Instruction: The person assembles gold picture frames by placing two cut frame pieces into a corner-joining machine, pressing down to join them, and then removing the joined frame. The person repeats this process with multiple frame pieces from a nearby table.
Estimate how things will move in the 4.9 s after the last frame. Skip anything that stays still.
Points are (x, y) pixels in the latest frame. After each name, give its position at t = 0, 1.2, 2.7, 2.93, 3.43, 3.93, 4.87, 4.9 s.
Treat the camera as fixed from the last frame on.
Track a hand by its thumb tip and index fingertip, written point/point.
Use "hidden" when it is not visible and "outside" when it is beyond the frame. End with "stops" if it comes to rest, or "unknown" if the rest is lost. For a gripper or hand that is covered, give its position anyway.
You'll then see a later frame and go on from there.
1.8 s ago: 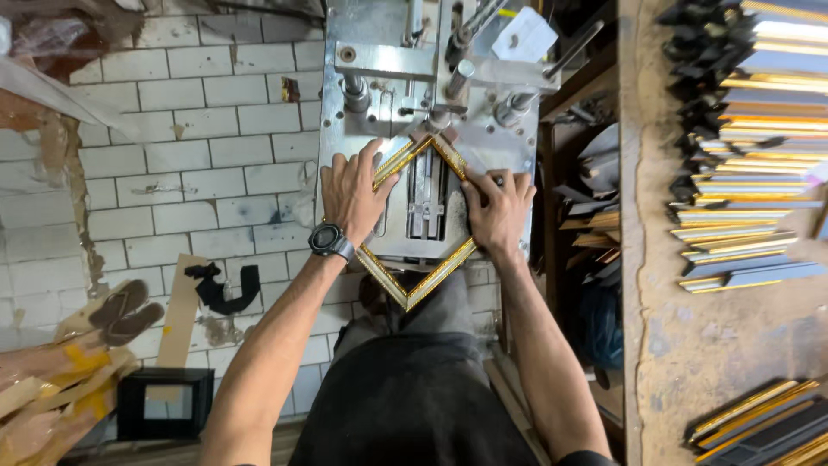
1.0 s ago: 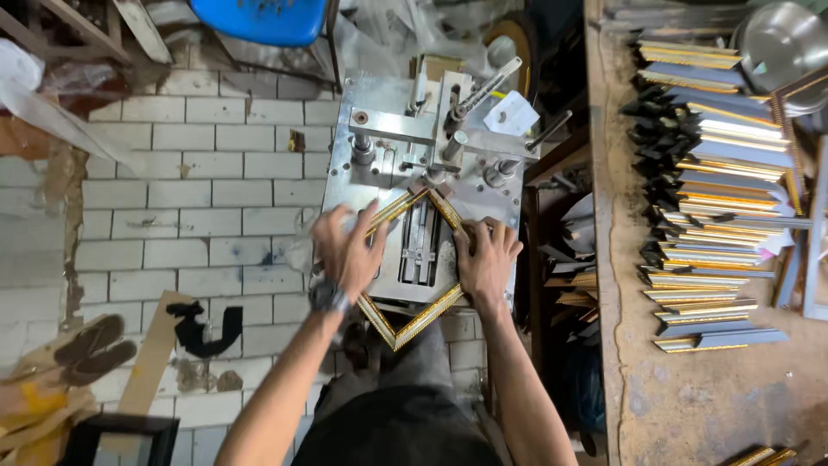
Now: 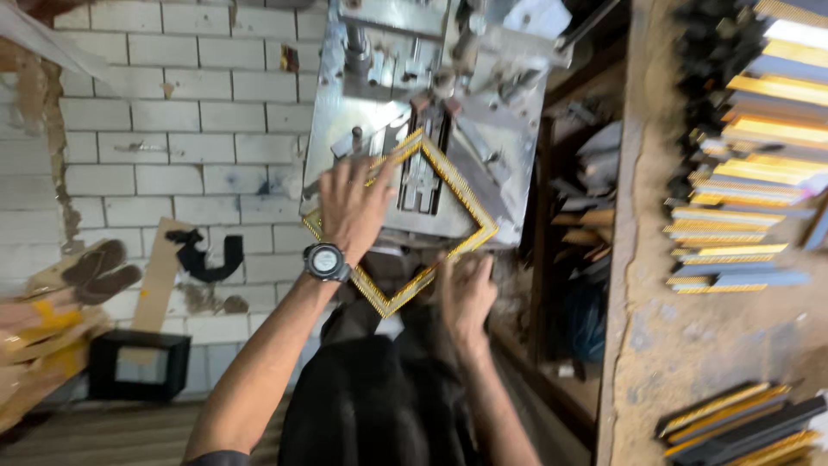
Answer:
gold rectangular picture frame: (401, 223) (410, 177) (414, 220) (777, 310) outside outside hidden hidden
short gold frame piece: hidden hidden hidden hidden hidden (722, 209) (384, 131) (386, 127)
long gold frame piece: hidden hidden hidden hidden hidden hidden (786, 364) (759, 317)
left hand: (395, 185)/(392, 149) (394, 134)/(387, 120) (366, 246)/(363, 236) (568, 236)/(561, 222) (699, 225)/(710, 208) (662, 220)/(648, 202) (366, 169)/(360, 142) (369, 161)/(365, 135)
right hand: (438, 253)/(459, 251) (467, 154)/(468, 137) (429, 322)/(430, 301) (716, 335)/(722, 325) outside (720, 382)/(733, 393) (792, 358)/(804, 353) (734, 328)/(749, 320)

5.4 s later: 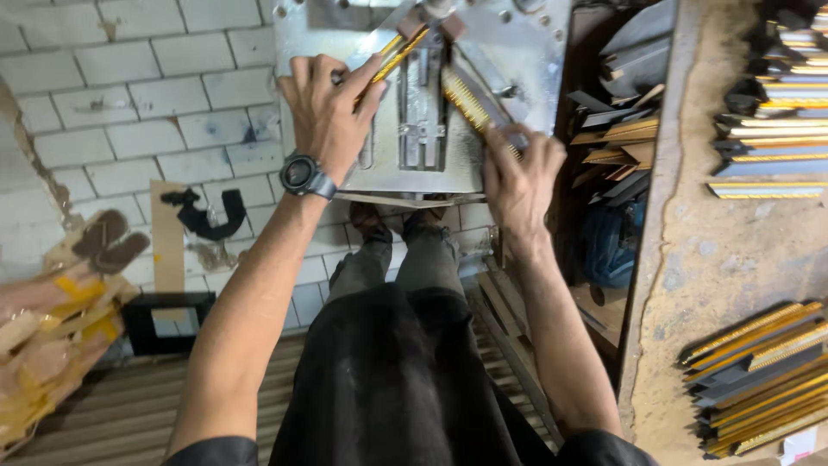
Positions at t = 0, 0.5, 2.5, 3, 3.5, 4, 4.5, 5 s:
short gold frame piece: (392, 62) (402, 64) hidden outside stops
long gold frame piece: (476, 110) (474, 73) (612, 142) (735, 264) stops
short gold frame piece: hidden hidden hidden hidden hidden (450, 157) (380, 37) (389, 47)
long gold frame piece: hidden hidden hidden hidden hidden (657, 216) (459, 62) (453, 54)
left hand: (384, 91)/(379, 65) (395, 92)/(394, 66) (590, 169)/(608, 146) (701, 209)/(728, 181) (715, 206)/(729, 177) (442, 178)/(443, 148) (368, 64)/(363, 35) (380, 73)/(377, 48)
right hand: (490, 136)/(493, 107) (491, 101)/(491, 74) (613, 169)/(643, 132) (706, 306)/(736, 305) (729, 383)/(736, 391) (653, 268)/(673, 244) (476, 110)/(471, 83) (474, 86)/(471, 59)

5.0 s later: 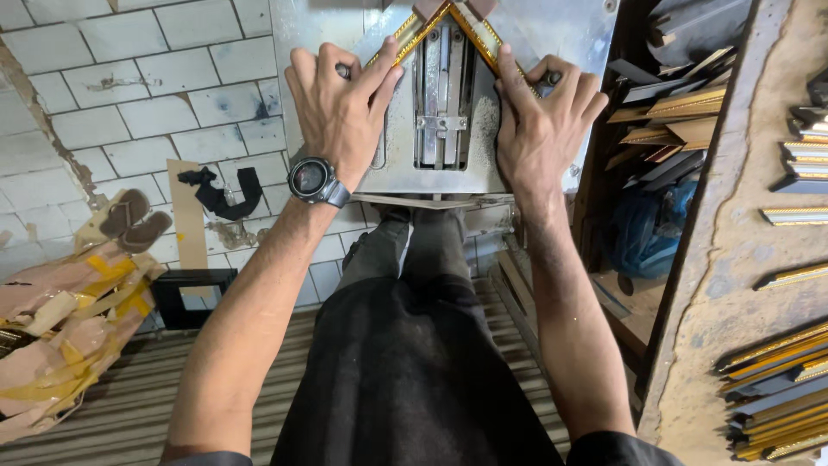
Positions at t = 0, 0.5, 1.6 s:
short gold frame piece: (409, 41) (415, 39) (441, 281)
long gold frame piece: (486, 45) (497, 48) (471, 282)
left hand: (397, 74)/(394, 44) (407, 79)/(402, 55) (413, 267)/(425, 247)
right hand: (510, 85)/(509, 53) (510, 91)/(524, 93) (488, 319)/(505, 302)

